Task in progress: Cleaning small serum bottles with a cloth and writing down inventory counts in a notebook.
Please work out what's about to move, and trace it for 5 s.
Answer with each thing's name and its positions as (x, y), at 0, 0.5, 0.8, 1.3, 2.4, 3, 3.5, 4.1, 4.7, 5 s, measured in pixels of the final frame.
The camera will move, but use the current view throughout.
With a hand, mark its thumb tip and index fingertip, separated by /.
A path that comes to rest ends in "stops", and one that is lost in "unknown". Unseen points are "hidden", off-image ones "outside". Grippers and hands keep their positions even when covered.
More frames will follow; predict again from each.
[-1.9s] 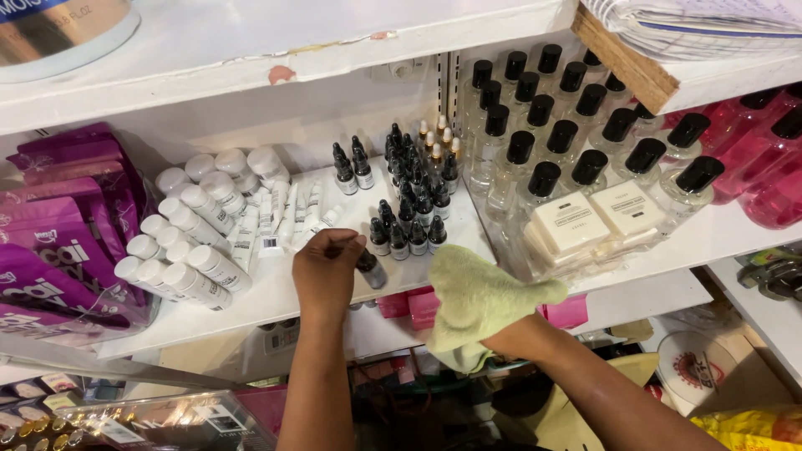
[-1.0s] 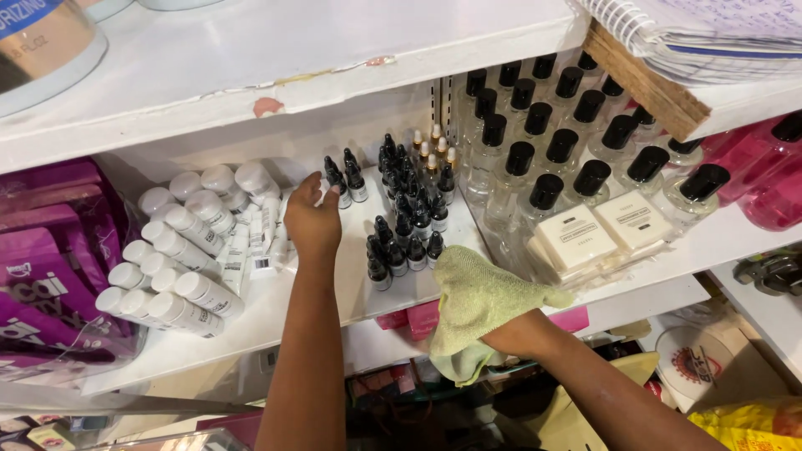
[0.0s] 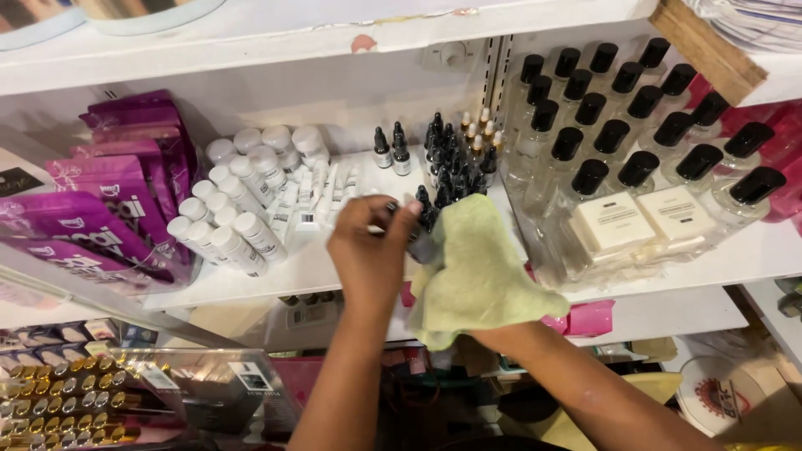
light green cloth: (476, 276) (472, 293) (478, 284) (474, 302) (512, 266) (520, 258) (524, 253) (506, 258) (523, 319) (517, 294)
small black dropper serum bottle: (417, 241) (434, 242) (429, 243) (445, 255) (388, 223) (401, 216) stops
small black dropper serum bottle: (401, 157) (401, 157) (401, 157) (401, 157) (401, 157) (401, 157) (412, 157) (466, 197) (504, 271) (483, 237)
left hand: (415, 206)/(394, 206) (443, 248)/(444, 234) (443, 236)/(433, 247) (423, 239)/(431, 241) (383, 207)/(381, 195) (389, 165)/(387, 163) (409, 152)/(405, 144) (472, 191)/(465, 190) (498, 272)/(511, 254) (492, 240)/(488, 237)
right hand: (457, 294)/(456, 266) (453, 271)/(448, 242) (441, 292)/(440, 251) (462, 290)/(469, 250) (512, 263)/(505, 245) (517, 252)/(511, 234) (519, 249)/(515, 234) (491, 269)/(497, 233) (508, 283)/(491, 260) (477, 290)/(486, 247)

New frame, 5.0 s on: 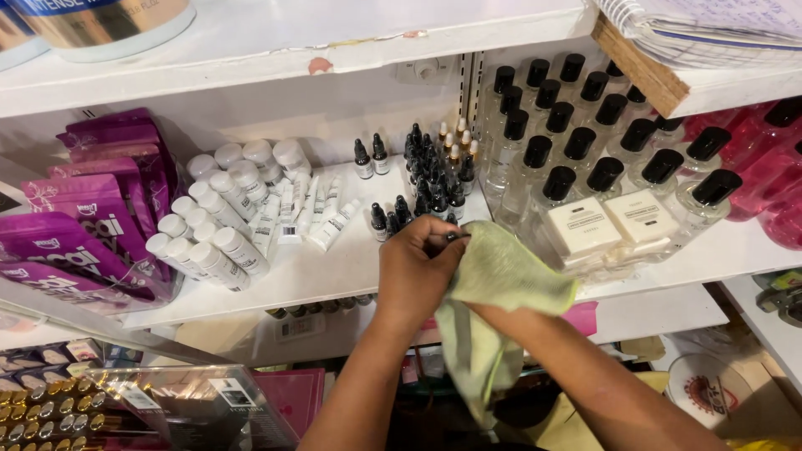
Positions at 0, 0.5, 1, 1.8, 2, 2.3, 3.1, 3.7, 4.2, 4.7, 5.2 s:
light green cloth: (495, 294) (497, 296) (504, 286) (501, 277) (502, 273) (504, 269) (477, 289) (478, 303) (489, 329) (502, 305) (495, 284)
small black dropper serum bottle: (454, 237) (456, 261) (360, 237) (378, 245) stops
small black dropper serum bottle: (362, 160) (362, 160) (362, 160) (362, 160) (362, 160) (372, 149) (368, 202) (433, 271) (449, 268) (455, 289) (376, 269)
left hand: (464, 240)/(461, 238) (443, 233)/(454, 242) (341, 213)/(334, 210) (359, 184)/(355, 190) (368, 162)/(358, 144) (381, 160)/(369, 134) (350, 184)/(345, 174) (439, 266)/(442, 256) (454, 270)/(456, 266) (421, 257)/(433, 262) (364, 246)/(362, 241)
right hand: (456, 291)/(464, 249) (481, 262)/(469, 240) (512, 276)/(504, 256) (545, 275)/(538, 257) (557, 269)/(551, 251) (562, 265)/(557, 248) (485, 273)/(477, 255) (447, 296)/(450, 235) (463, 315)/(458, 275) (454, 309)/(466, 269) (474, 275)/(477, 257)

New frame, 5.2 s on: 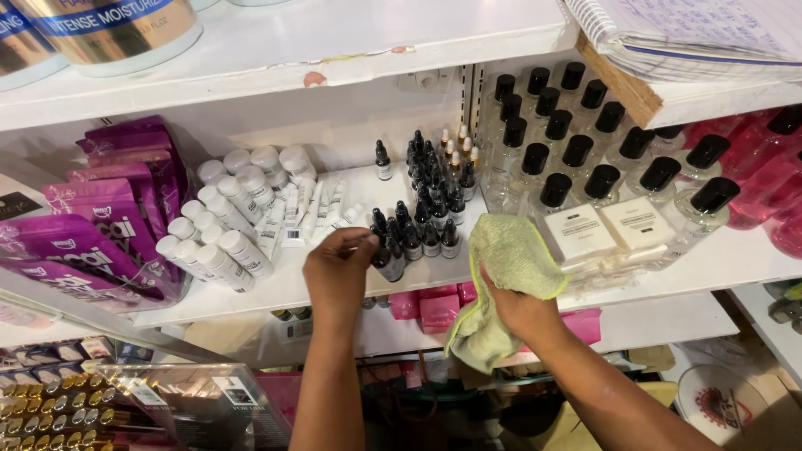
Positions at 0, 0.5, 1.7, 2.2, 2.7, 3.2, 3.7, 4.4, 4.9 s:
light green cloth: (504, 278) (507, 275) (496, 322) (503, 344) (518, 295) (531, 273) (518, 351) (496, 311) (519, 283)
small black dropper serum bottle: (386, 261) (424, 254) (431, 258) stops
small black dropper serum bottle: (382, 160) (382, 160) (389, 156) (399, 166) (417, 159) (478, 257) (485, 257) (415, 261) (376, 263)
left hand: (375, 239)/(373, 235) (427, 247)/(424, 233) (391, 175)/(392, 162) (398, 162)/(407, 154) (403, 128)/(391, 134) (493, 241)/(491, 253) (506, 266)/(505, 257) (465, 252)/(476, 266) (374, 233)/(367, 242)
right hand: (483, 270)/(486, 252) (484, 265)/(488, 247) (473, 292)/(476, 282) (493, 290)/(493, 297) (584, 225)/(536, 228) (487, 294)/(504, 251) (493, 301)/(485, 279) (484, 305)/(495, 267) (518, 271)/(522, 241)

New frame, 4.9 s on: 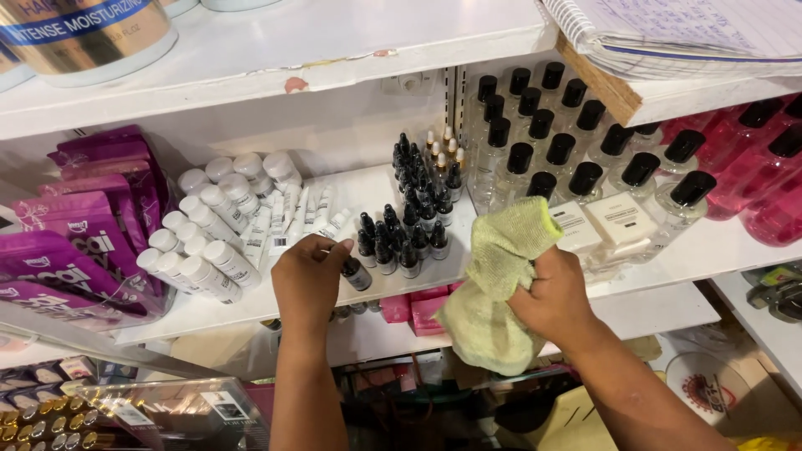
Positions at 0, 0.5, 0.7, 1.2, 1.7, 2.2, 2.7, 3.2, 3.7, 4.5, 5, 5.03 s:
light green cloth: (499, 286) (487, 306) (490, 312) (484, 356) (499, 342) (533, 316) (626, 179) (636, 154) stops
small black dropper serum bottle: (355, 272) (367, 265) (369, 269) (370, 270) (372, 273) (372, 273) (372, 273) (372, 273) (372, 273) (344, 271) (345, 197) (352, 196)
left hand: (352, 242)/(345, 251) (378, 255)/(352, 249) (368, 252)/(339, 242) (368, 260)/(366, 251) (471, 368)/(471, 306) (508, 289)/(493, 257) (391, 236)/(389, 229) (356, 280)/(369, 243) (389, 295)/(344, 248) (357, 278)/(340, 257) (358, 206)/(344, 189) (363, 204)/(350, 189)
right hand: (496, 274)/(499, 244) (468, 288)/(492, 225) (463, 299)/(496, 219) (471, 297)/(469, 284) (514, 257)/(498, 247) (542, 302)/(536, 237) (722, 75)/(682, 74) (585, 213)/(573, 180) (463, 283)/(471, 233) (455, 270)/(459, 236) stops

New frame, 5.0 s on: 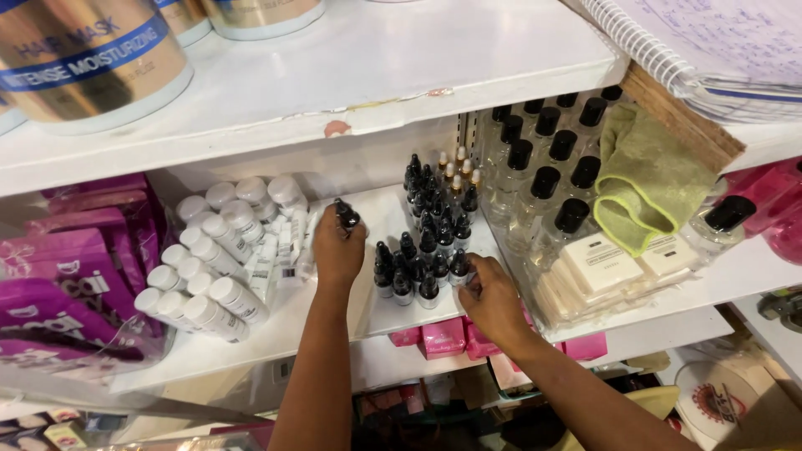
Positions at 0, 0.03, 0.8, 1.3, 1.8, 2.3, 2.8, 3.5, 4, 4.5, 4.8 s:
small black dropper serum bottle: (348, 219) (355, 218) (392, 221) stops
bunch of white tubes: (284, 251) (284, 251) (284, 251) (284, 251) (284, 251) (283, 250) (290, 239) (314, 249) (311, 248) (315, 254) (314, 254)
left hand: (360, 226)/(345, 210) (365, 224)/(352, 209) (398, 226)/(395, 216) (319, 208)/(313, 201) (319, 220)/(267, 227) (336, 239)/(326, 242) (314, 262)/(310, 264) (307, 218)/(271, 227) (330, 229)/(285, 215) (339, 245)/(308, 247) (331, 245)/(315, 245)
right hand: (462, 290)/(467, 256) (461, 290)/(466, 257) (459, 292)/(465, 263) (479, 299)/(477, 271) (355, 315)/(347, 272) (342, 319)/(346, 275) (350, 275)/(338, 278) (338, 289)/(342, 274) (328, 280)/(337, 243) (329, 272)/(343, 245) (329, 270)/(337, 247)

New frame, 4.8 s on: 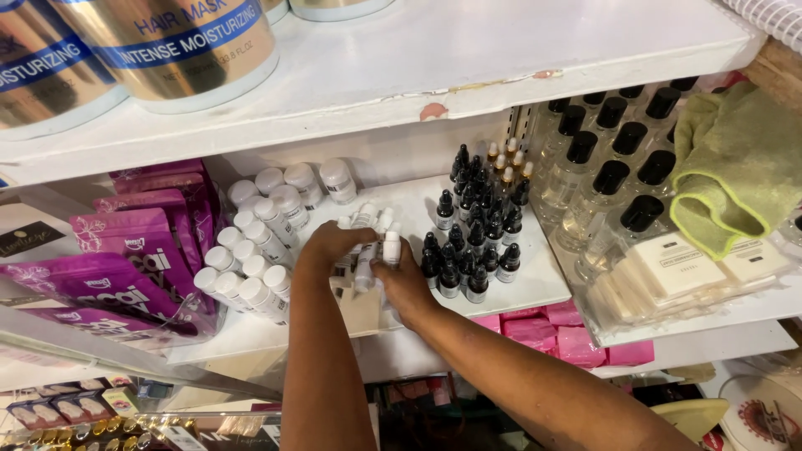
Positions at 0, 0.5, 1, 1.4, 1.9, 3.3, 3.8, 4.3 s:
bunch of white tubes: (366, 248) (371, 256) (528, 377) hidden outside outside outside outside
left hand: (375, 238)/(356, 238) (365, 242)/(352, 240) (390, 252)/(381, 232) (552, 240)/(530, 211) outside outside/(756, 247) (799, 279)/(759, 245) outside/(762, 245)
right hand: (373, 264)/(381, 240) (365, 267)/(374, 234) (403, 290)/(401, 230) (578, 290)/(573, 212) outside (794, 286)/(780, 250) (784, 280)/(788, 244) (786, 276)/(798, 238)

